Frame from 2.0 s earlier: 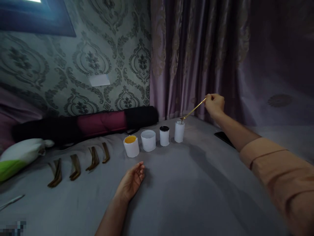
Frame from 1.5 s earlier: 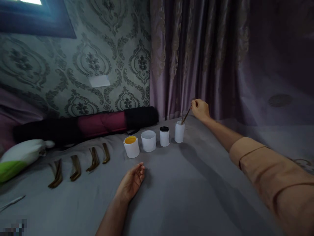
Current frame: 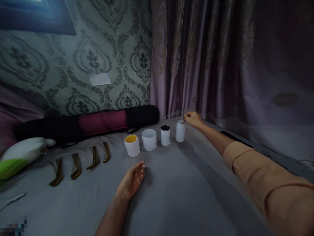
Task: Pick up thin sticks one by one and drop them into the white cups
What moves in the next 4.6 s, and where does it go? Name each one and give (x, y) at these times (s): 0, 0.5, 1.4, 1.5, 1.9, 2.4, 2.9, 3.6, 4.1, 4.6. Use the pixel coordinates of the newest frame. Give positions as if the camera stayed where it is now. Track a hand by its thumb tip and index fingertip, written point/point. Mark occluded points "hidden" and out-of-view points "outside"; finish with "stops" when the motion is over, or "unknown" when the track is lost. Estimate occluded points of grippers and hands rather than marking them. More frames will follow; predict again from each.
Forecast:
right hand: (185, 116)/(183, 118) (186, 115)/(184, 116) (190, 114)/(187, 115) (190, 113)/(188, 114) (192, 110)/(189, 113) (189, 113)/(186, 118) (176, 130)/(174, 136) (156, 148)/(155, 155) (156, 151)/(154, 159) (156, 152)/(154, 160)

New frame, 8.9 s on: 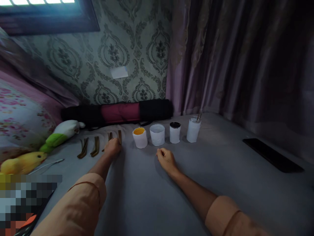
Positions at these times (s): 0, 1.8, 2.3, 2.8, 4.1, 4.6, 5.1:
thin brown stick: hidden hidden hidden (121, 135) (126, 138) (126, 138) (126, 142)

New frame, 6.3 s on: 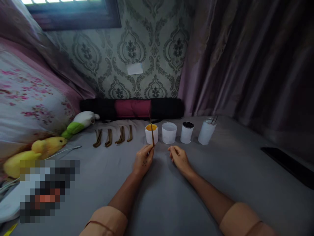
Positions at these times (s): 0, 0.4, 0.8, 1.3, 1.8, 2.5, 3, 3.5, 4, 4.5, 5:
thin brown stick: (152, 131) (158, 130) (166, 131) (169, 139) (174, 141) (174, 145) (174, 145) (175, 145) (178, 144) stops
left hand: (154, 149)/(157, 144) (155, 151)/(159, 147) (156, 153)/(159, 147) (156, 154)/(160, 148) (158, 155)/(161, 150) (159, 156)/(161, 151) (158, 154)/(162, 152) (159, 155)/(162, 150) (159, 152)/(164, 152) (164, 156)/(167, 155) (164, 156)/(166, 156)

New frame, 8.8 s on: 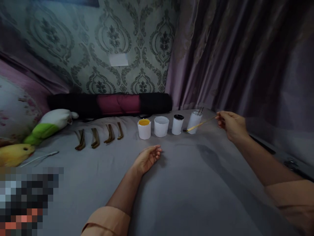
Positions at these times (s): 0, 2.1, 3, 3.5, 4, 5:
thin brown stick: (200, 124) (208, 103) (200, 105) (199, 109) stops
right hand: (220, 113)/(217, 114) (222, 88)/(218, 90) (204, 97)/(202, 98) (201, 102)/(200, 102) unknown

